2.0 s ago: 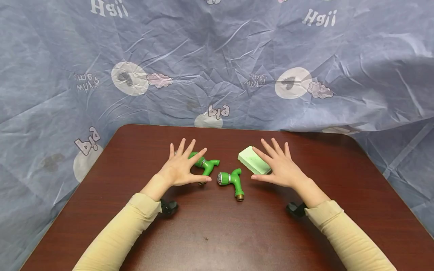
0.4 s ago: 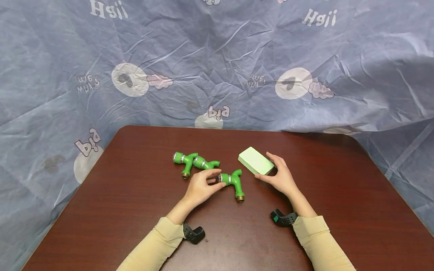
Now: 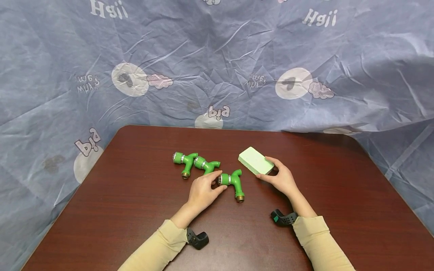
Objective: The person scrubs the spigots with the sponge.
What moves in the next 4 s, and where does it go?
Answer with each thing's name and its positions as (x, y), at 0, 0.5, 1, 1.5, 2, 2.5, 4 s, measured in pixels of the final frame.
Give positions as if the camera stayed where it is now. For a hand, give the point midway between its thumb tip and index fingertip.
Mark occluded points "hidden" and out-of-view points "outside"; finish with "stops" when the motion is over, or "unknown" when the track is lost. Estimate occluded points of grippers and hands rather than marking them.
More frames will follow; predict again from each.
green plastic spigot: (234, 181) (234, 180) (235, 181) (235, 180) (224, 165) (227, 168) (227, 162)
light green sponge: (256, 162) (257, 161) (253, 158) (248, 156) (242, 157) (233, 162) (244, 153)
left hand: (229, 180) (231, 181) (231, 180) (230, 181) (216, 163) stops
right hand: (267, 166) (267, 164) (266, 160) (262, 161) (257, 162) (249, 169) (259, 161)

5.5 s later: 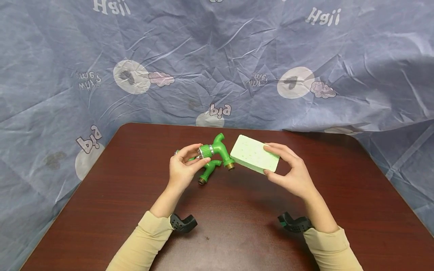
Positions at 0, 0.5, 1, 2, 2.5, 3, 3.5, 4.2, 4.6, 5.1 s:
green plastic spigot: (218, 148) (220, 152) (225, 158) (213, 167) (213, 169) (217, 178) (217, 176) (222, 173) (223, 174) (218, 169)
light green sponge: (255, 155) (250, 157) (247, 153) (244, 156) (245, 155) (235, 160) (238, 157) (240, 159) (243, 156) (248, 155)
left hand: (210, 152) (213, 155) (218, 158) (220, 159) (221, 162) (226, 166) (225, 166) (227, 168) (227, 169) (223, 163)
right hand: (270, 160) (266, 162) (262, 161) (259, 163) (260, 163) (252, 167) (254, 165) (253, 165) (257, 162) (263, 161)

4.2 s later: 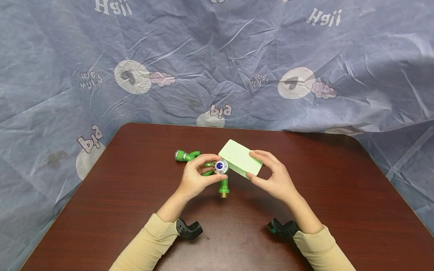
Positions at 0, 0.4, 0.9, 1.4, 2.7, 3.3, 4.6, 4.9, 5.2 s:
green plastic spigot: (222, 173) (224, 174) (218, 168) (216, 166) (215, 162) (214, 162) (217, 166) (223, 172) (226, 173)
light green sponge: (241, 159) (244, 156) (249, 155) (244, 162) (243, 161) stops
left hand: (228, 168) (228, 169) (223, 163) (220, 160) (220, 162) (216, 160) (222, 165) (225, 168) (226, 170)
right hand: (254, 165) (257, 162) (264, 161) (259, 167) stops

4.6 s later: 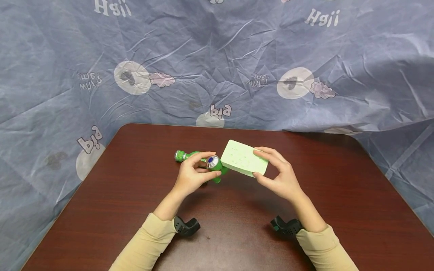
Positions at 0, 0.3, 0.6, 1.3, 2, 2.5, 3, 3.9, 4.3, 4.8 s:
green plastic spigot: (217, 166) (223, 172) (226, 173) (227, 173) (232, 178) (230, 169) (230, 170) (227, 159) stops
light green sponge: (244, 159) (243, 158) (244, 158) (242, 158) (239, 162) (248, 154) (244, 155) (253, 148) (250, 155) (256, 155)
right hand: (259, 164) (259, 164) (259, 164) (258, 165) (255, 169) (263, 162) (260, 163) (267, 158) (266, 162) (272, 161)

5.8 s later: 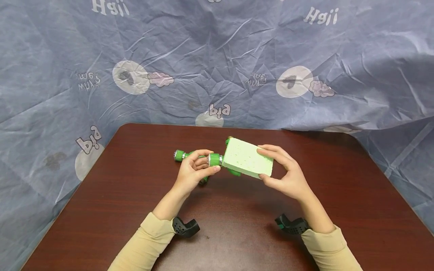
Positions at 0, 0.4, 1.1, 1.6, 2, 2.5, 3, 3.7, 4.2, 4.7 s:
green plastic spigot: (223, 160) (227, 160) (227, 159) (222, 161) (221, 168) (226, 165) (227, 167) (220, 158) (220, 159) (217, 153)
light green sponge: (248, 158) (259, 148) (256, 155) (252, 156) (241, 157) (249, 148) (257, 142) (247, 155) stops
left hand: (220, 161) (218, 160) (219, 163) (223, 168) (226, 170) (228, 172) (230, 173) (224, 166) (224, 166) (223, 162)
right hand: (265, 163) (274, 156) (271, 159) (268, 160) (260, 164) (265, 157) (271, 152) (264, 161) stops

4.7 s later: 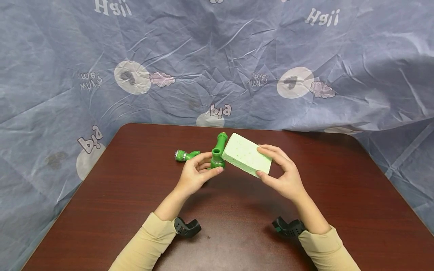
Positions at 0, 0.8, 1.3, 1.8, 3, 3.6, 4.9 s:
green plastic spigot: (218, 153) (218, 151) (218, 150) (217, 149) (216, 167) (218, 165) (216, 161)
light green sponge: (247, 155) (249, 156) (253, 151) (258, 151) (240, 161) (245, 153) (245, 155)
left hand: (224, 162) (222, 161) (219, 157) (214, 153) (224, 164) (226, 165) (221, 158)
right hand: (263, 162) (265, 161) (270, 158) (274, 157) (257, 167) (259, 162) (261, 162)

